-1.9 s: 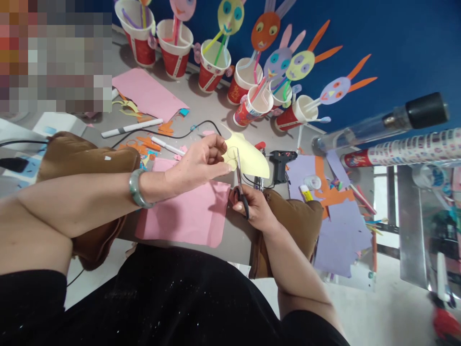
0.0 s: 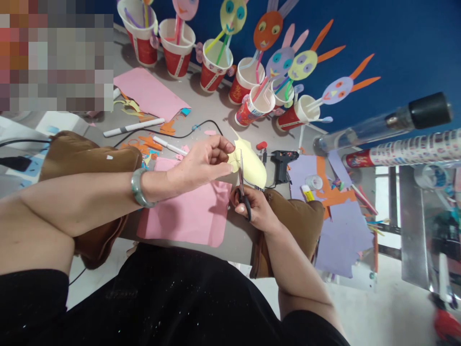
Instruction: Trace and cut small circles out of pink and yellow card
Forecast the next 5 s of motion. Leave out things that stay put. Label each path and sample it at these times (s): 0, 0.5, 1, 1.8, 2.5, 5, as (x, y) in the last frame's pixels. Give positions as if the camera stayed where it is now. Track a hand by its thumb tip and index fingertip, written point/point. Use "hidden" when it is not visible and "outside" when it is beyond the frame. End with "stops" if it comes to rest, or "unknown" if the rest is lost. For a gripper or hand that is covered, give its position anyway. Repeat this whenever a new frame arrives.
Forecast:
yellow card sheet: (249, 161) (249, 164) (248, 163) (250, 165) (253, 170) (251, 174)
left hand: (234, 172)/(230, 153) (234, 172)/(230, 154) (234, 172)/(229, 155) (233, 173)/(231, 154) (231, 170)/(230, 151) (234, 171)/(227, 170)

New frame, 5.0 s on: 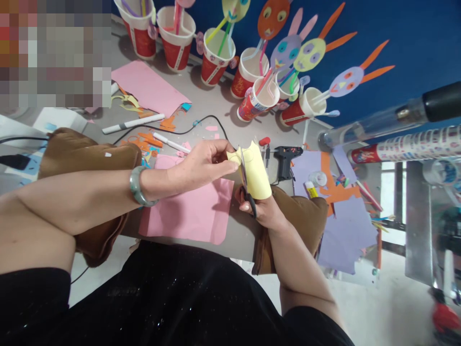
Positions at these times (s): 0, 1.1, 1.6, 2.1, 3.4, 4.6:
yellow card sheet: (255, 171) (255, 170) (257, 170) (257, 168) (245, 159) (247, 165)
left hand: (236, 168)/(230, 167) (235, 167)/(233, 165) (235, 165)/(233, 163) (237, 164)/(230, 164) (246, 148)/(230, 148) (239, 163)/(229, 160)
right hand: (237, 205)/(242, 201) (238, 206)/(241, 201) (239, 207)/(236, 201) (239, 205)/(243, 203) (249, 217)/(248, 211) (248, 214)/(246, 211)

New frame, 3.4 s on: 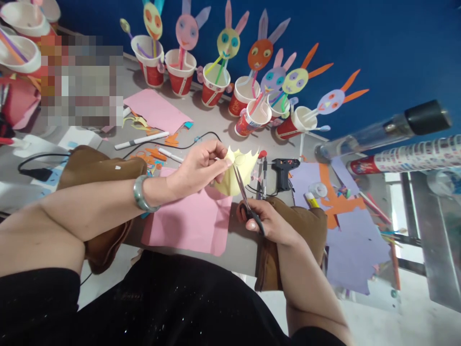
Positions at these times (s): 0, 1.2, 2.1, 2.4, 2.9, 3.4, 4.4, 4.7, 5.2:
yellow card sheet: (238, 171) (242, 177) (244, 177) (243, 178) (242, 178) stops
left hand: (239, 162)/(225, 161) (235, 175)/(225, 172) (235, 176)/(226, 173) (236, 177)/(226, 173) (234, 178)/(226, 175) stops

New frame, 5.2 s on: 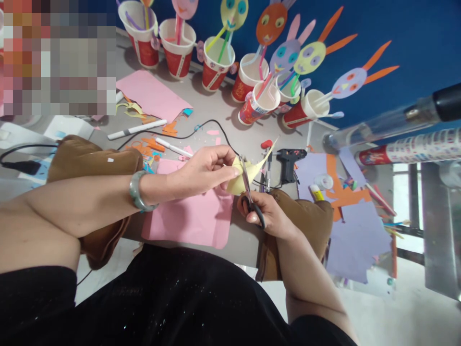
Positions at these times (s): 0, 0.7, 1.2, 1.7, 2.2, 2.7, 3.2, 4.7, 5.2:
yellow card sheet: (246, 174) (247, 173) (247, 172) (247, 173) (251, 175) (254, 177) stops

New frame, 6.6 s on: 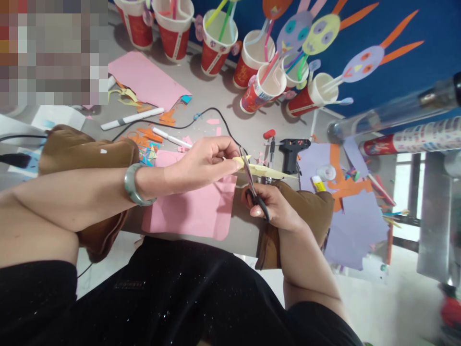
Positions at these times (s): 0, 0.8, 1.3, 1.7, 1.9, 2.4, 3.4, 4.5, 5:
black-handled scissors: (252, 186) (253, 186) (252, 187) (252, 187) (251, 188) (251, 189) (252, 189) (253, 176) (256, 173)
yellow card sheet: (262, 171) (262, 170) (262, 171) (261, 171) (261, 172) (262, 172) (262, 174) (246, 154) (246, 154)
small yellow card circle: hidden hidden hidden hidden hidden hidden hidden (229, 136) (219, 134)
left hand: (240, 165)/(235, 166) (241, 164)/(235, 165) (238, 164)/(234, 164) (237, 164)/(235, 166) (237, 165)/(234, 167) (237, 166)/(235, 168) (236, 164)/(235, 167) (224, 134)/(226, 137) (214, 136)/(213, 139)
right hand: (249, 213)/(254, 206) (250, 213)/(256, 206) (251, 214)/(255, 206) (251, 215)/(253, 206) (249, 214)/(252, 207) (248, 214)/(250, 206) (249, 213)/(252, 206) (244, 187)/(246, 190) (244, 181)/(247, 187)

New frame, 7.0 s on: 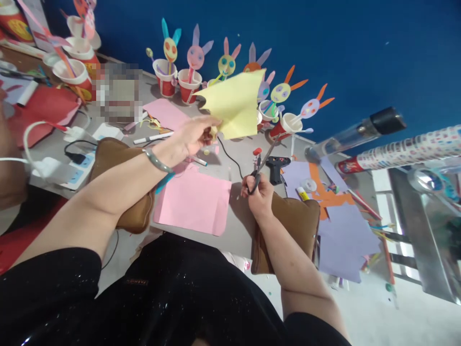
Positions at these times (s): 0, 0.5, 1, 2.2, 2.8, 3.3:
black-handled scissors: (259, 173) (261, 173) (234, 182) (225, 186) (231, 180) (235, 178)
yellow card sheet: (233, 104) (234, 128) (228, 128) (221, 130) (228, 128) (228, 132)
left hand: (220, 121)/(217, 122) (228, 139)/(220, 145) (226, 132)/(215, 132) (218, 131)/(209, 133) (222, 130)/(210, 129) (234, 147)/(226, 146)
right hand: (247, 175)/(249, 185) (247, 176)/(245, 184) (223, 190)/(237, 196) (215, 201)/(224, 199) (223, 195)/(227, 197) (230, 191)/(229, 193)

